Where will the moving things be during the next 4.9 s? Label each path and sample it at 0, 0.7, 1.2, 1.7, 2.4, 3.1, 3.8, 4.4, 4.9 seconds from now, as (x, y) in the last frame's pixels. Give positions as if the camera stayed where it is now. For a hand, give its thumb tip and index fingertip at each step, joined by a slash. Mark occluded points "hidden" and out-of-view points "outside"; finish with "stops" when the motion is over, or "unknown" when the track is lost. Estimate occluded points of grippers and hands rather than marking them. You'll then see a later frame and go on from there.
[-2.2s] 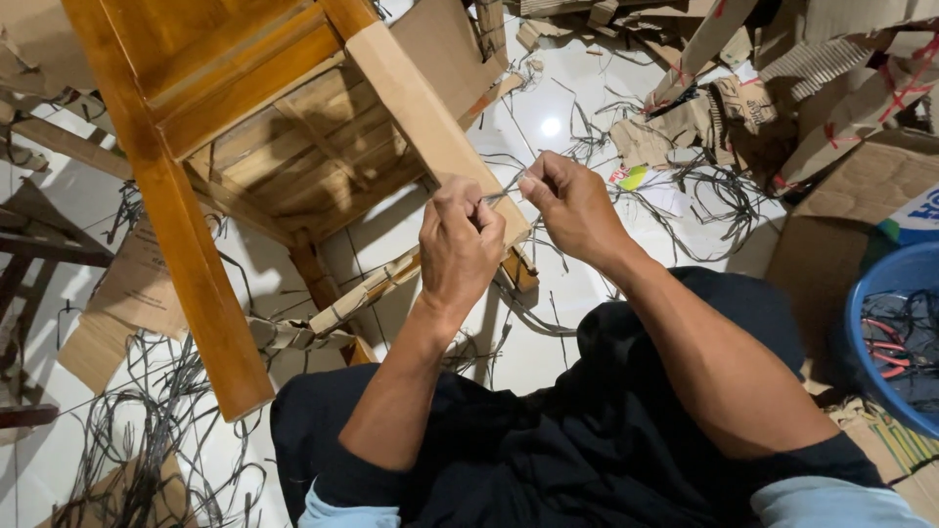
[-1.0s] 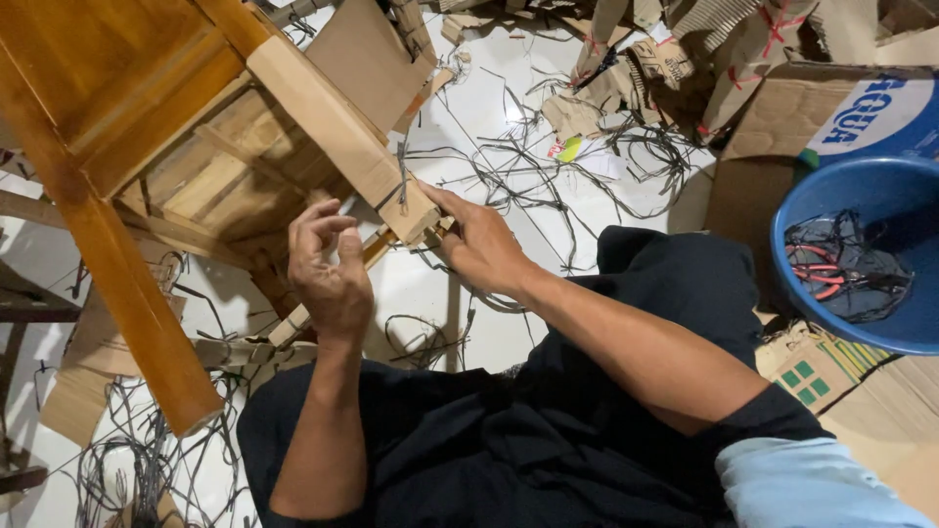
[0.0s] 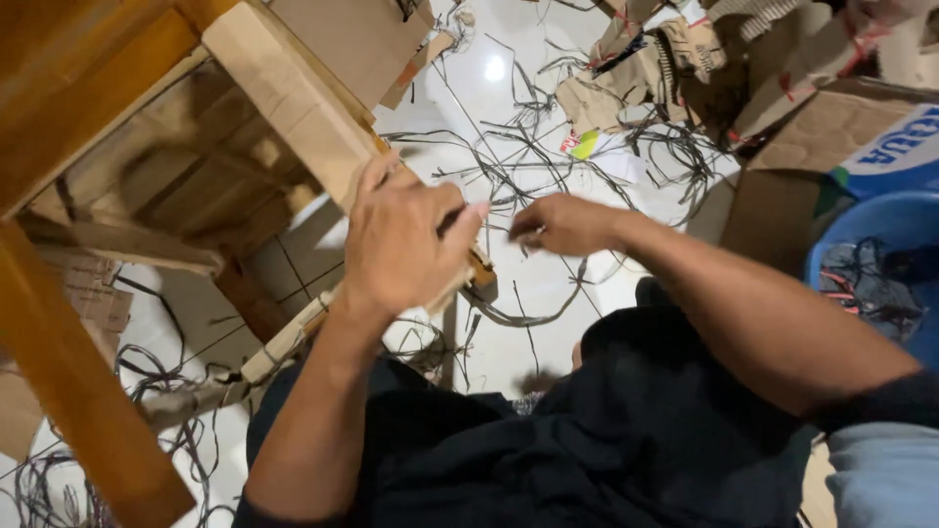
black plastic string scrap: hidden (548, 95) (534, 62) outside (429, 136) (548, 83) hidden hidden hidden
knotted black plastic string: hidden hidden hidden hidden hidden hidden hidden (529, 113) (525, 69)
left hand: (479, 209)/(456, 231) (487, 238)/(463, 274) (500, 204)/(465, 243) (483, 213)/(467, 191) (416, 110)/(425, 126) (414, 127)/(409, 123) (427, 163)/(415, 155) (418, 160)/(408, 152) (411, 161)/(405, 159)
right hand: (526, 238)/(511, 239) (551, 92)/(548, 96) (538, 63)/(539, 66) outside (450, 156)/(446, 162) (554, 75)/(555, 98) (634, 117)/(640, 128) (527, 105)/(549, 112) (523, 60)/(525, 67)

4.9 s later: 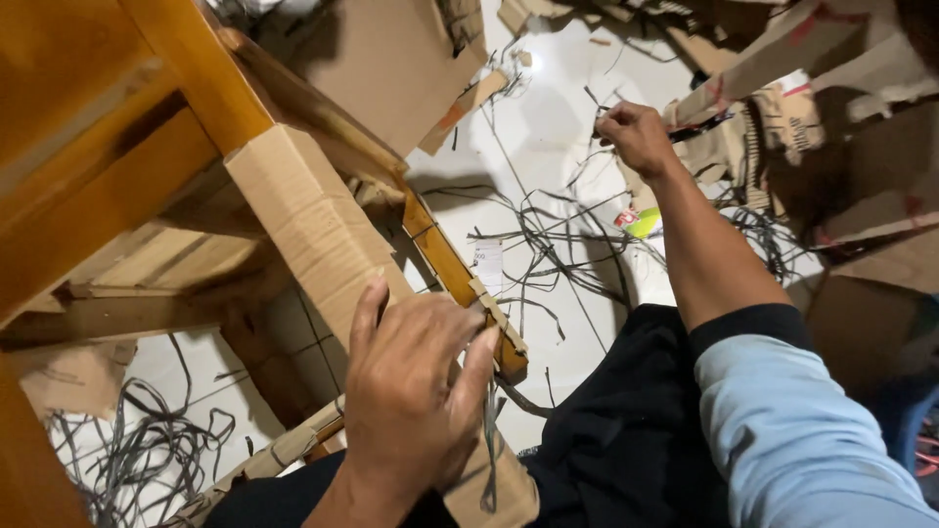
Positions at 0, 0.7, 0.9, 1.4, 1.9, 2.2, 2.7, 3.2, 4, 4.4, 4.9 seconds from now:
knotted black plastic string: (597, 132) (551, 211) (487, 283) (392, 297) (391, 224) (397, 232) (349, 320) (320, 319) (415, 305) (456, 298) (662, 153)
left hand: (489, 335)/(481, 326) (514, 328)/(487, 280) (511, 319)/(491, 286) (412, 315)/(427, 293) (249, 291)/(281, 298) (243, 315)/(276, 337) (334, 354)/(359, 325) (341, 336)/(355, 309) (413, 322)/(419, 288) (393, 283)/(397, 268) (448, 310)/(448, 280)
right hand: (597, 123)/(598, 131) (560, 189)/(560, 186) (487, 287)/(485, 282) (445, 364)/(425, 333) (557, 139)/(541, 157) (579, 123)/(560, 142) (432, 306)/(395, 290) (380, 367)/(340, 354) (458, 355)/(424, 317) (502, 333)/(520, 362) (692, 144)/(680, 157)

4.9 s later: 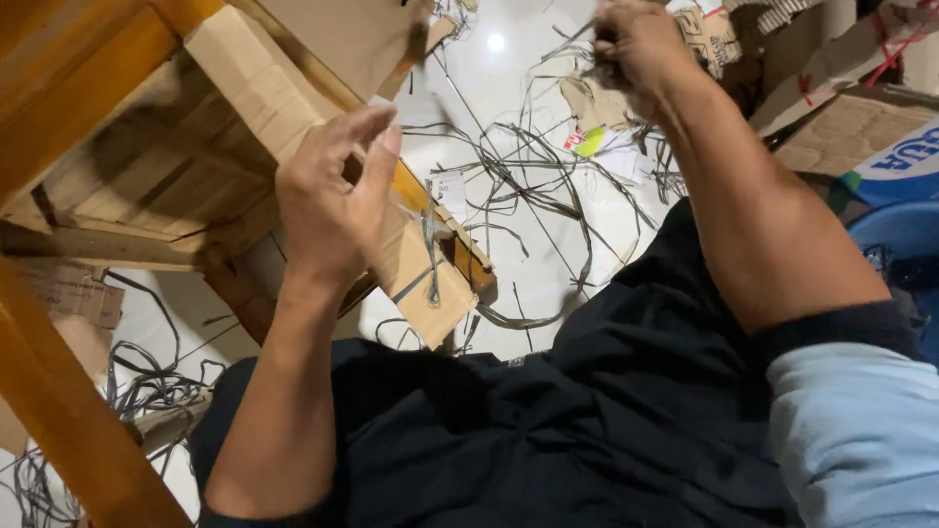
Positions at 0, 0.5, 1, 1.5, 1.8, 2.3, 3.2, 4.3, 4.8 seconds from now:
long wide black plastic string: (587, 257) (586, 252) (578, 275) (583, 209) (579, 226) (408, 112) (282, 89) (348, 142) (250, 97)
left hand: (393, 135)/(392, 115) (407, 155)/(412, 147) (405, 154)/(408, 150) (405, 161)/(414, 155) (421, 161)/(416, 129) (428, 141)/(424, 174) outside/(14, 151) (320, 169)/(339, 180) outside/(61, 190)
right hand: (606, 22)/(595, 32) (581, 194)/(599, 198) (568, 214)/(567, 213) (582, 100)/(581, 103) (569, 67)/(562, 82) (495, 75)/(481, 40) outside/(524, 33) (462, 85)/(463, 111) outside

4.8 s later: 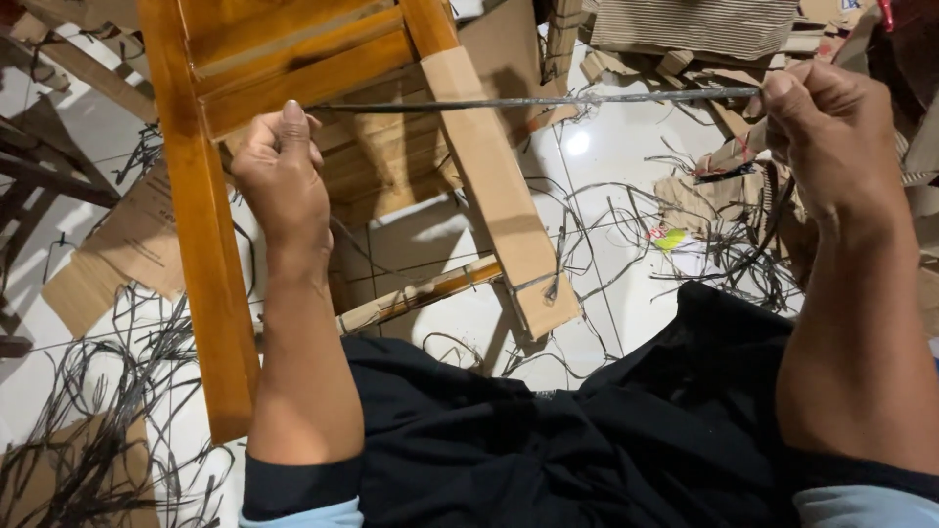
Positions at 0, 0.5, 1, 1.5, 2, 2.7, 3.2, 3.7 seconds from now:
long wide black plastic string: (572, 100) (576, 109) (577, 104) (540, 121) (527, 160) (547, 170) (594, 249) (618, 281)
left hand: (290, 104)/(314, 130) (274, 110)/(287, 145) (409, 159)/(399, 148) (479, 211)/(472, 229) (502, 224)/(471, 269) (525, 451)/(504, 426) outside outside
right hand: (763, 73)/(759, 114) (809, 70)/(802, 117) (763, 114)/(753, 138) (686, 152)/(677, 167) (637, 173)/(638, 195) (680, 246)/(681, 263) (660, 281)/(656, 291) (652, 305)/(651, 314)

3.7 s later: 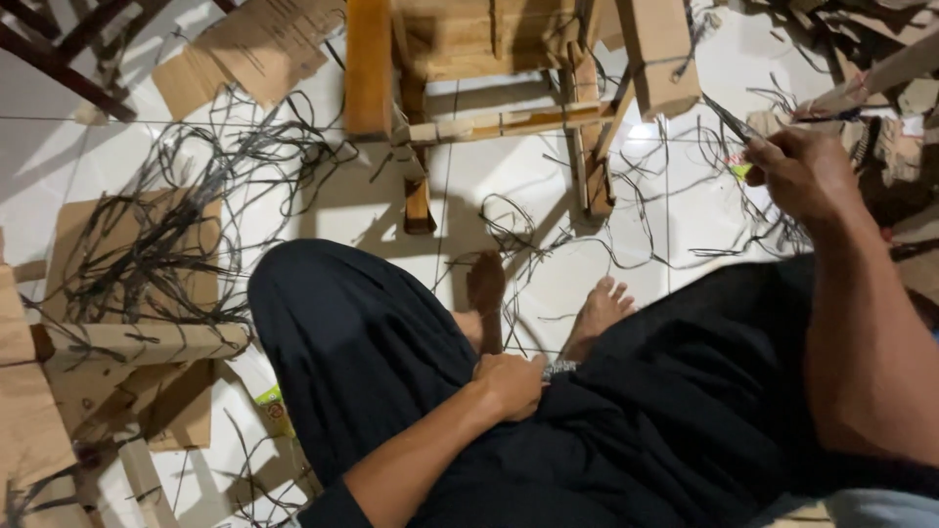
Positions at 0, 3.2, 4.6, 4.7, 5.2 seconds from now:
long wide black plastic string: (726, 117) (746, 278) (683, 36) stops
long thin black plastic string: hidden (415, 308) (395, 77) (453, 64) (566, 67)
left hand: (535, 389)/(531, 374) (412, 322)/(403, 301) (425, 63)/(423, 65) (486, 59)/(483, 59) (566, 67)/(571, 85)
right hand: (753, 140)/(744, 160) (734, 214)/(738, 221) (679, 93)/(690, 46) (638, 94)/outside (560, 89)/outside

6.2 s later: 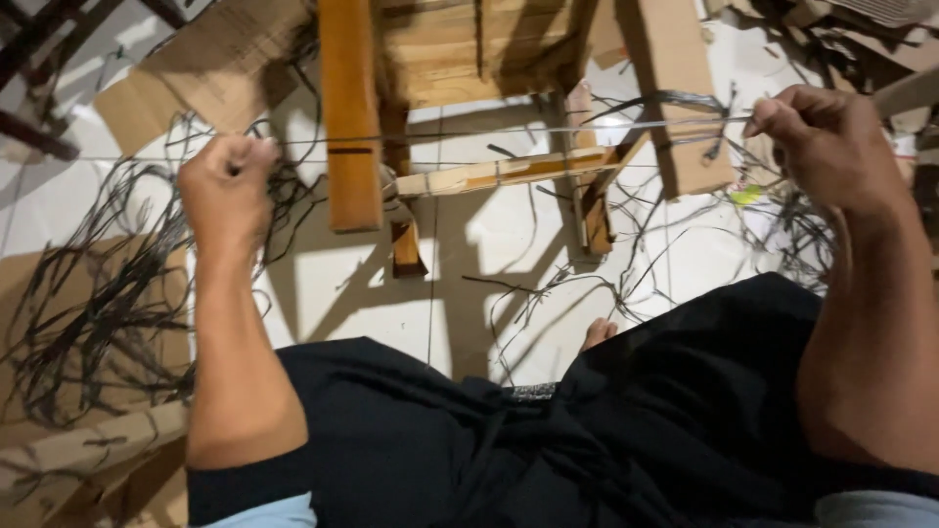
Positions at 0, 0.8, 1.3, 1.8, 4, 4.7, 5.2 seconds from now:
long thin black plastic string: (514, 131) (443, 232) (503, 252) (653, 294) (725, 239) (683, 285) (716, 293)
left hand: (269, 145)/(272, 150) (446, 224)/(450, 233) (469, 213)/(468, 262) (660, 297)/(655, 304) (537, 210)/(528, 221) (423, 224)/(413, 235) (587, 245)/(554, 264)
right hand: (761, 106)/(749, 135) (670, 168)/(708, 86) (538, 259)/(537, 287) (663, 286)/(672, 300) unknown

